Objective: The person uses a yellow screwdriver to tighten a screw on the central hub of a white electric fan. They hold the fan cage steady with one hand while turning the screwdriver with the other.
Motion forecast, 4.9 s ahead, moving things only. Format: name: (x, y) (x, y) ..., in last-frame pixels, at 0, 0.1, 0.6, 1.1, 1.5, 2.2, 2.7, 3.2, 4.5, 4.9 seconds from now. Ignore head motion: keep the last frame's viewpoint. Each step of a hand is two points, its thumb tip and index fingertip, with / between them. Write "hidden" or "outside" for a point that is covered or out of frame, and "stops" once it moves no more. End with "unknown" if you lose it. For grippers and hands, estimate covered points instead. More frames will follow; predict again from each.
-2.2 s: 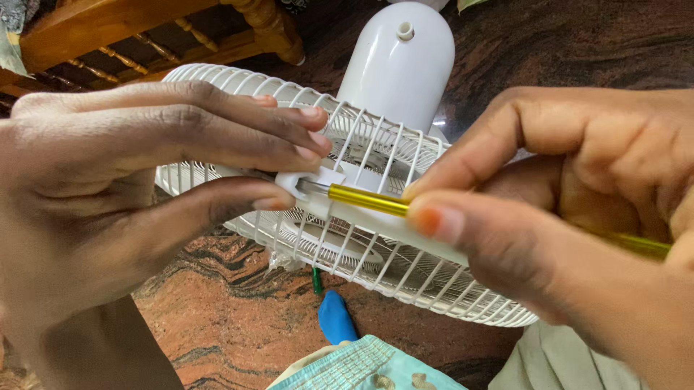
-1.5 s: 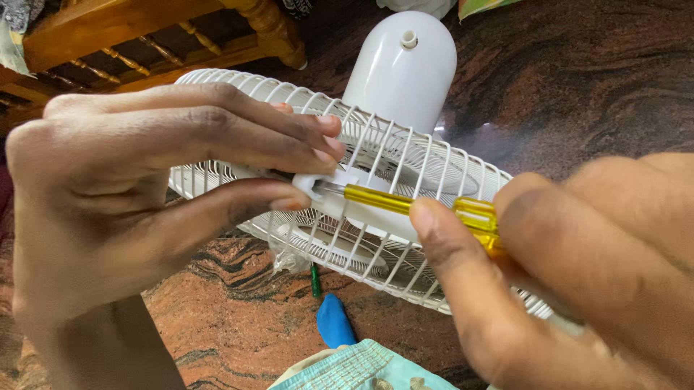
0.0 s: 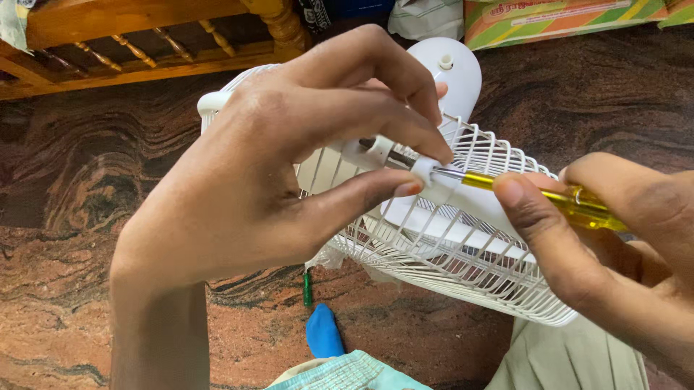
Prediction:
yellow screwdriver: (537, 195) (544, 192) (529, 211) (467, 177) (563, 207) (533, 207) (517, 193) (548, 203) (518, 191) (571, 207)
left hand: (421, 200)/(438, 145) (416, 204)/(441, 142) (411, 208)/(431, 150) (414, 208)/(438, 145) (419, 208)/(437, 144) (423, 204)/(437, 146) (426, 206)/(440, 141) (431, 210)/(442, 142) (441, 213)/(448, 149) (430, 212)/(440, 143)
right hand: (563, 274)/(516, 228) (544, 267)/(511, 215) (564, 247)/(540, 205) (516, 222)/(472, 166) (532, 298)/(502, 188) (580, 225)/(560, 196) (540, 245)/(531, 226) (539, 225)/(557, 184) (512, 236)/(518, 175) (547, 220)/(558, 196)

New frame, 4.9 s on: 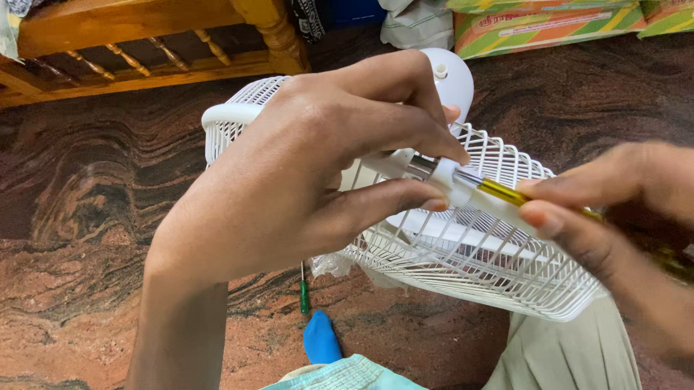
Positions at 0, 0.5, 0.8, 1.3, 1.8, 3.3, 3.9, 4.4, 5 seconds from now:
yellow screwdriver: (564, 209) (569, 222) (522, 195) (531, 209) (587, 224) (533, 203) (554, 210) (599, 209) (564, 219)
white electric fan: (418, 197) (421, 198) (423, 199) (417, 202) (423, 199) (428, 214) (435, 201) (436, 198) (434, 194)
left hand: (445, 211)/(453, 149) (447, 216)/(464, 157) (456, 215)/(463, 155) (450, 219)/(460, 158) (444, 219)/(453, 165) (386, 195)/(405, 144) (381, 189)/(394, 141) (377, 187)/(392, 141) (367, 186)/(380, 136)
right hand: (543, 221)/(552, 199) (547, 252)/(547, 207) (528, 240)/(528, 185) (557, 223)/(560, 202) (593, 205)/(583, 216) (554, 243)/(541, 181) (568, 228)/(533, 205) (556, 256)/(521, 176) (561, 252)/(553, 210)

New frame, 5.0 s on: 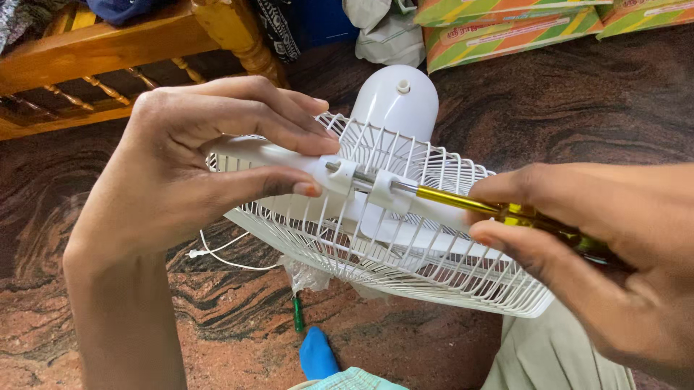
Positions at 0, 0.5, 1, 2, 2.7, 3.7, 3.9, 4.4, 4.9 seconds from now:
yellow screwdriver: (510, 214) (474, 205) (491, 217) (506, 220) (500, 215) (468, 208) (521, 213) (510, 203) (498, 213)
left hand: (312, 196)/(319, 150) (309, 197)/(318, 150) (313, 194)/(321, 147) (306, 198)/(317, 145) (295, 193)/(306, 142) (305, 193)/(313, 149) (303, 192)/(312, 148) (303, 189)/(311, 146) (310, 200)/(319, 149)
right hand: (509, 245)/(500, 206) (511, 200)/(493, 192) (480, 240)/(460, 189) (484, 245)/(462, 211) (497, 231)/(473, 218) (482, 254)/(467, 183) (474, 240)/(440, 176) (491, 235)/(470, 193) (497, 209)/(486, 180)

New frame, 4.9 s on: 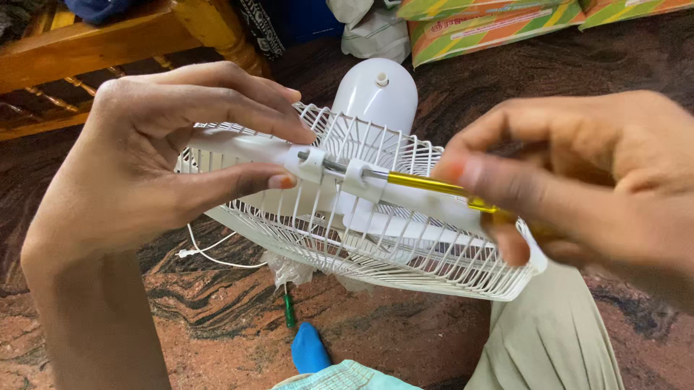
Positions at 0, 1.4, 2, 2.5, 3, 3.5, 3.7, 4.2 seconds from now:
yellow screwdriver: (475, 199) (418, 177) (497, 214) (477, 202) (469, 191) (479, 202) (458, 206) (458, 188)
left hand: (286, 190)/(293, 139) (292, 189)/(301, 139) (278, 182)/(288, 142) (268, 181)/(284, 139) (269, 180)/(282, 137) (270, 187)/(288, 146) (273, 184)/(288, 146) (273, 181)/(288, 138)
right hand: (473, 195)/(464, 167) (447, 201)/(465, 191) (471, 226)/(448, 187) (449, 232)/(443, 198) (459, 222)/(439, 208) (445, 212)/(413, 163) (464, 210)/(445, 189) (487, 229)/(459, 176)

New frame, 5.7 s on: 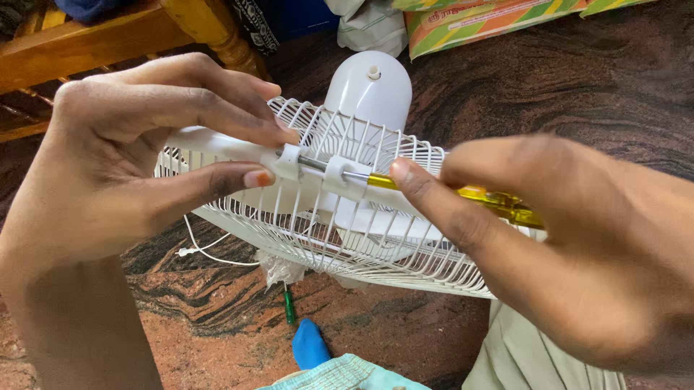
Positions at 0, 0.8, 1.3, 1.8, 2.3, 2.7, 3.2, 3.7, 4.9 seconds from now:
yellow screwdriver: (472, 196) (446, 207) (460, 203) (483, 206) (469, 211) (477, 197) (470, 198) (462, 196) (453, 198)
white electric fan: (343, 184) (343, 183) (345, 185) (346, 182) (348, 181) (356, 179) stops
left hand: (257, 189)/(271, 147) (255, 185)/(266, 140) (258, 192)/(271, 150) (259, 190)/(273, 150) (302, 208)/(310, 153) (294, 196)/(302, 145) (282, 193)/(298, 158) (284, 191)/(303, 156) (295, 182)/(300, 142)
right hand: (460, 224)/(395, 163) (470, 255)/(405, 194) (456, 223)/(415, 174) (432, 216)/(396, 179) (450, 230)/(408, 175) (443, 216)/(424, 178) (432, 214)/(415, 173) (436, 216)/(415, 181) (416, 227)/(401, 181)

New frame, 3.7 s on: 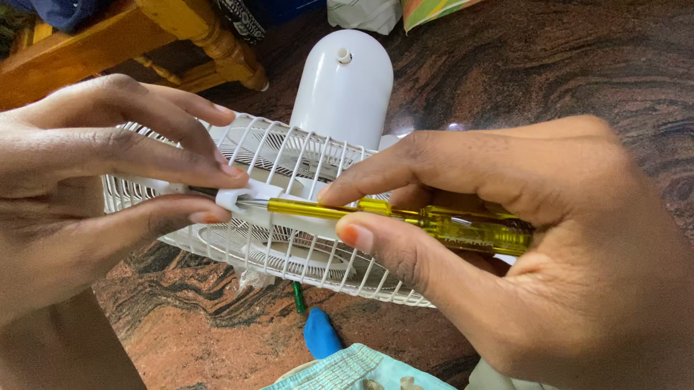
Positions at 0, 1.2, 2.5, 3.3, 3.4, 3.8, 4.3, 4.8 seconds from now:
yellow screwdriver: (396, 217) (384, 220) (385, 209) (394, 220) (399, 219) (327, 216) (386, 230) (397, 213)
white electric fan: (301, 195) (294, 197) (271, 208) (266, 214) stops
left hand: (218, 217)/(232, 178) (226, 208)/(219, 165) (230, 230)/(212, 166) (234, 224)/(218, 168) (234, 225)/(219, 171) (233, 225)/(218, 179) stops
right hand: (365, 242)/(341, 203) (342, 258)/(326, 204) (359, 228)/(320, 158) (368, 247)/(351, 191) (358, 244)/(354, 201) (380, 261)/(347, 194) (323, 243)/(286, 192) (393, 255)/(362, 210)

